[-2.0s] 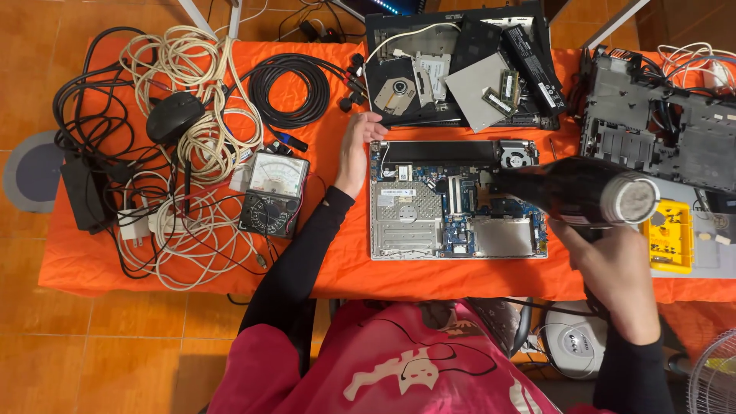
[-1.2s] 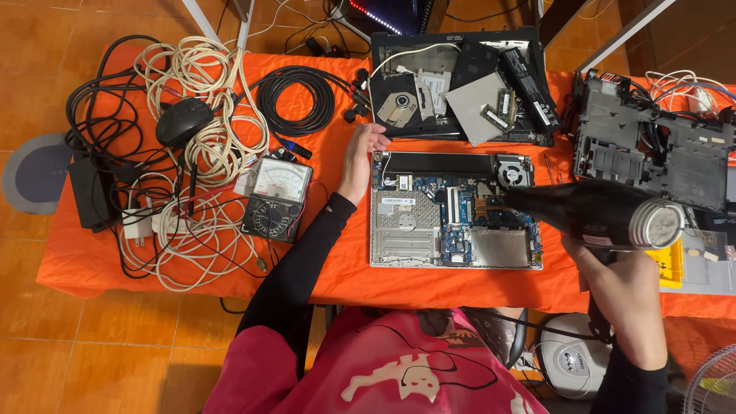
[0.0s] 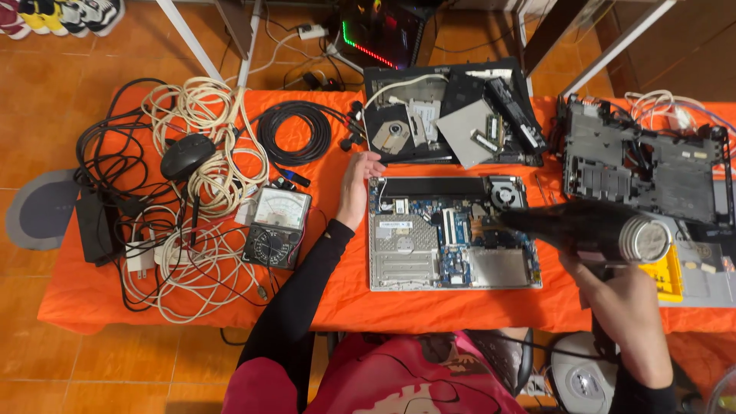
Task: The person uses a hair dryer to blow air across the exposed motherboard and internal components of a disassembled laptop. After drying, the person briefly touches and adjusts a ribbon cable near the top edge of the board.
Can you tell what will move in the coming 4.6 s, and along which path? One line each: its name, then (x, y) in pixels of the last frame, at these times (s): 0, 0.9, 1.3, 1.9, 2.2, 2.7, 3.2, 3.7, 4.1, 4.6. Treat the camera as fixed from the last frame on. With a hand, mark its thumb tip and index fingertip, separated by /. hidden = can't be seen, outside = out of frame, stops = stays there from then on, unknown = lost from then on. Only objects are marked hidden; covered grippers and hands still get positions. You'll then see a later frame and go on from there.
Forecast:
black hair dryer: (592, 231) (577, 202) (575, 206) (574, 213) (568, 212) (541, 208) (560, 207) (500, 208) (493, 203) (476, 203)
left hand: (359, 158)/(376, 160) (364, 163)/(381, 165) (362, 164)/(380, 165) (364, 165)/(380, 167) (363, 165)/(379, 167) (363, 165)/(379, 166) (370, 168)/(381, 168) stops
right hand: (568, 260)/(577, 267) (554, 233)/(559, 231) (549, 238)/(557, 231) (549, 246)/(557, 242) (551, 244)/(558, 244) (524, 241)/(530, 233) (543, 238)/(549, 239) (489, 242)/(494, 233) (482, 236)/(490, 227) (465, 238)/(473, 229)

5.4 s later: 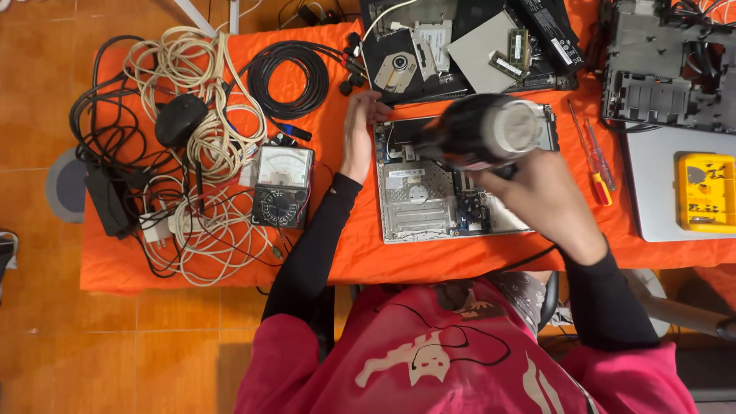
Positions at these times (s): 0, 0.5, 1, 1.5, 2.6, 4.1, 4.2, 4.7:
black hair dryer: (478, 132) (648, 135) (632, 115) (671, 162) (676, 261) (559, 239) (551, 245) (527, 257)
left hand: (362, 98)/(379, 97) (363, 103)/(379, 99) (364, 104)/(380, 101) (365, 104)/(381, 101) (359, 114)/(376, 112) stops
right hand: (475, 182)/(490, 167) (598, 170)/(608, 164) (601, 152)/(607, 148) (631, 196)/(636, 189) (632, 284)/(650, 259) (560, 276)/(558, 241) (558, 288)/(556, 251) (540, 293)/(543, 271)

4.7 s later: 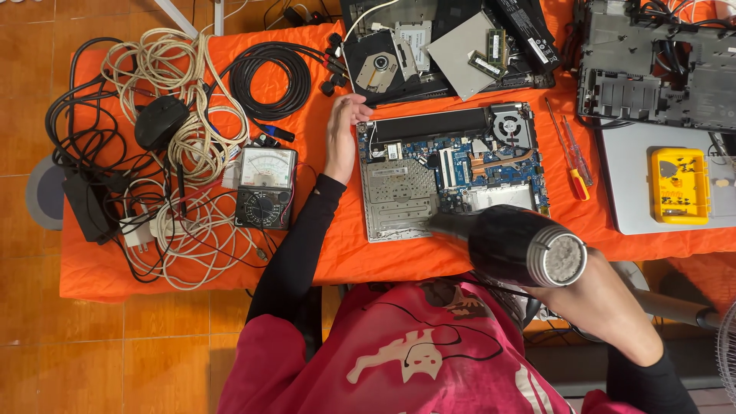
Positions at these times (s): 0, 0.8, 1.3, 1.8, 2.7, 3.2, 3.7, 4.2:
black hair dryer: (512, 245) (442, 242) (419, 152) (432, 114) (271, 16) (256, 46) stops
left hand: (346, 103)/(363, 101) (345, 108)/(364, 106) (342, 103)/(363, 104) (323, 107)/(338, 96) (298, 116)/(288, 82) (320, 106)/(281, 92) (322, 114)/(287, 96) (335, 116)/(302, 87)
right hand: (525, 280)/(528, 258) (479, 276)/(479, 260) (427, 197)/(421, 175) (427, 163)/(433, 156) (287, 35)/(287, 46) (267, 64)/(272, 77) (350, 78)/(342, 65) (509, 95)/(495, 90)

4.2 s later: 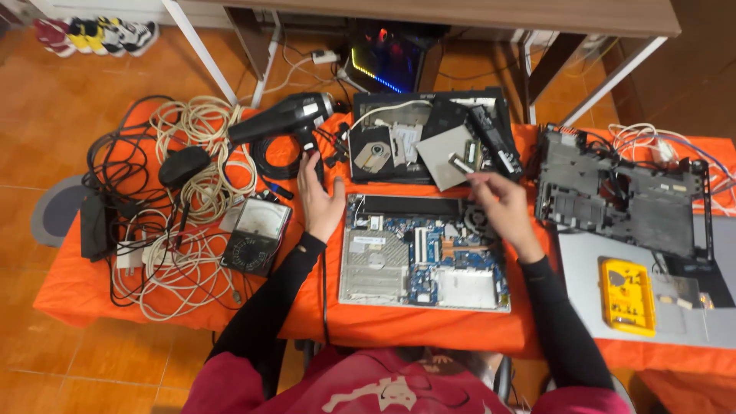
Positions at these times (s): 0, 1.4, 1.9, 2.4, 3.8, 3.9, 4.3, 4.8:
left hand: (337, 178)/(314, 153) (356, 194)/(357, 185) (360, 194)/(362, 190) (358, 194)/(361, 190) (366, 202)/(361, 198) (365, 201)/(362, 199) (358, 195)/(357, 192) (356, 194)/(357, 187)
right hand: (476, 183)/(467, 178) (455, 202)/(454, 194) (456, 203)/(453, 195) (455, 205)/(453, 198) (454, 210)/(452, 203) (456, 208)/(454, 202) (473, 199)/(466, 194) (473, 199)/(466, 193)

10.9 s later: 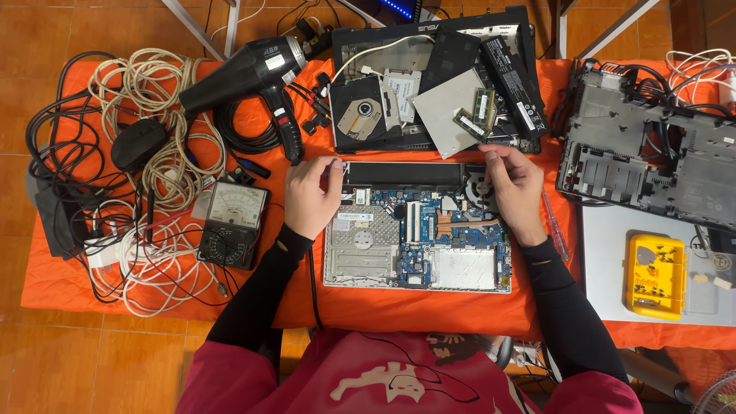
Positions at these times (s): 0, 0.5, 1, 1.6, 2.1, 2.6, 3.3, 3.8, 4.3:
red multimeter probe: (173, 219) (173, 219) (173, 219) (173, 219) (173, 219) (173, 219) (112, 205) (153, 165) (437, 180)
left hand: (339, 164)/(338, 164) (339, 164)/(338, 162) (338, 168)/(336, 161) (389, 233)/(383, 189) (389, 236)/(384, 192) (316, 185)/(306, 164) (133, 209)/(101, 211) (148, 182)/(132, 169) (431, 185)/(436, 173)
right hand: (490, 155)/(480, 148) (495, 153)/(485, 147) (501, 149)/(490, 146) (511, 143)/(500, 140) (509, 143)/(498, 141) (516, 141)/(505, 141) (500, 132)/(490, 130) (469, 158)/(465, 147) (435, 187)/(442, 157)

